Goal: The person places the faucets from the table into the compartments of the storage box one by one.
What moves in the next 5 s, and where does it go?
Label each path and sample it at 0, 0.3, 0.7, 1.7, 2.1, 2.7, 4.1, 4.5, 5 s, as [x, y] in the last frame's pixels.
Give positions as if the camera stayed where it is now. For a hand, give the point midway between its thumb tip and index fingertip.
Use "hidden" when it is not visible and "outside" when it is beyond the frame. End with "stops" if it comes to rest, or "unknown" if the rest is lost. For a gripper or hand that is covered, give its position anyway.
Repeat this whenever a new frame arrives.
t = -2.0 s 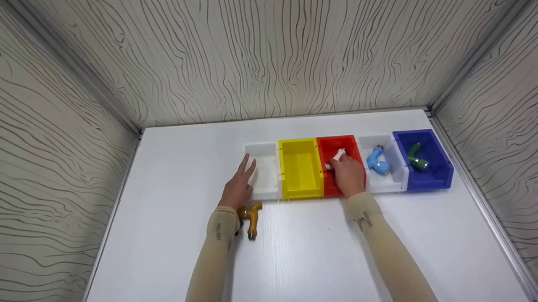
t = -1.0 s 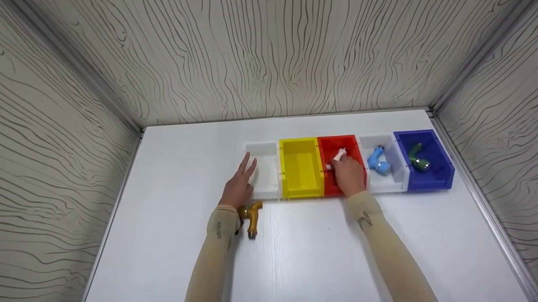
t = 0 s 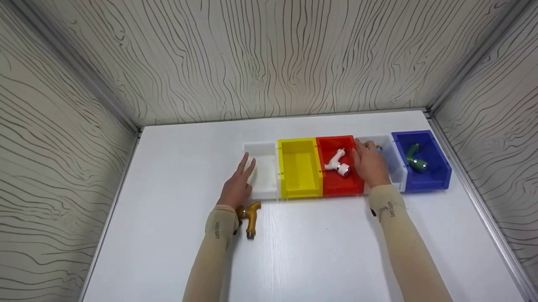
mustard yellow faucet: [250, 216] [250, 216] [250, 216] [256, 211] [265, 206] [269, 203] [275, 185] [285, 182] [294, 171]

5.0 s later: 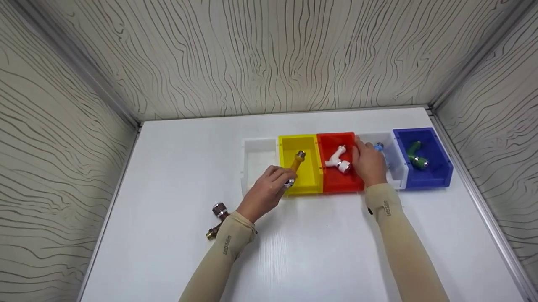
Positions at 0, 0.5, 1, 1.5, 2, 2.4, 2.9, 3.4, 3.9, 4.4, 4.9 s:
mustard yellow faucet: [294, 168] [306, 163] [305, 157] [304, 154] [304, 151] [303, 152] stops
left hand: [299, 190] [315, 188] [318, 184] [315, 181] stops

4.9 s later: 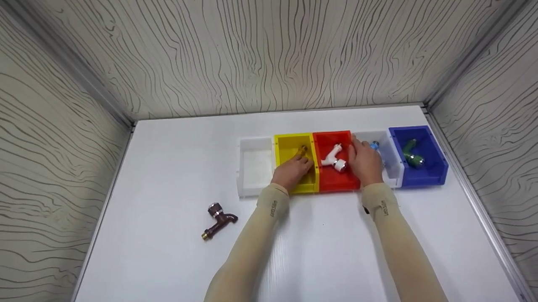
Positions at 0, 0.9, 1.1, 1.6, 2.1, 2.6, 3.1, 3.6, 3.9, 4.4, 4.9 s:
dark brown faucet: [219, 221] [219, 221] [219, 221] [219, 221] [219, 221] [219, 217] [208, 204] [200, 192] [195, 191] [196, 192] [199, 185]
left hand: [314, 176] [315, 174] [317, 176] [242, 181] [219, 211] [224, 213] [214, 209] [205, 198] [201, 197] [210, 199] [207, 194]

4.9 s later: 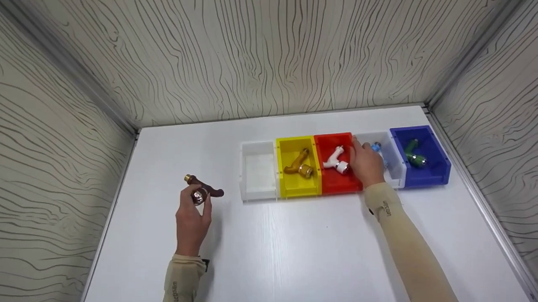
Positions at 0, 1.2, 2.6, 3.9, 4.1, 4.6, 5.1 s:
dark brown faucet: [203, 190] [223, 178] [247, 162] [258, 156] stops
left hand: [210, 198] [230, 195] [262, 187] [273, 176] [274, 175] [274, 174] [270, 174]

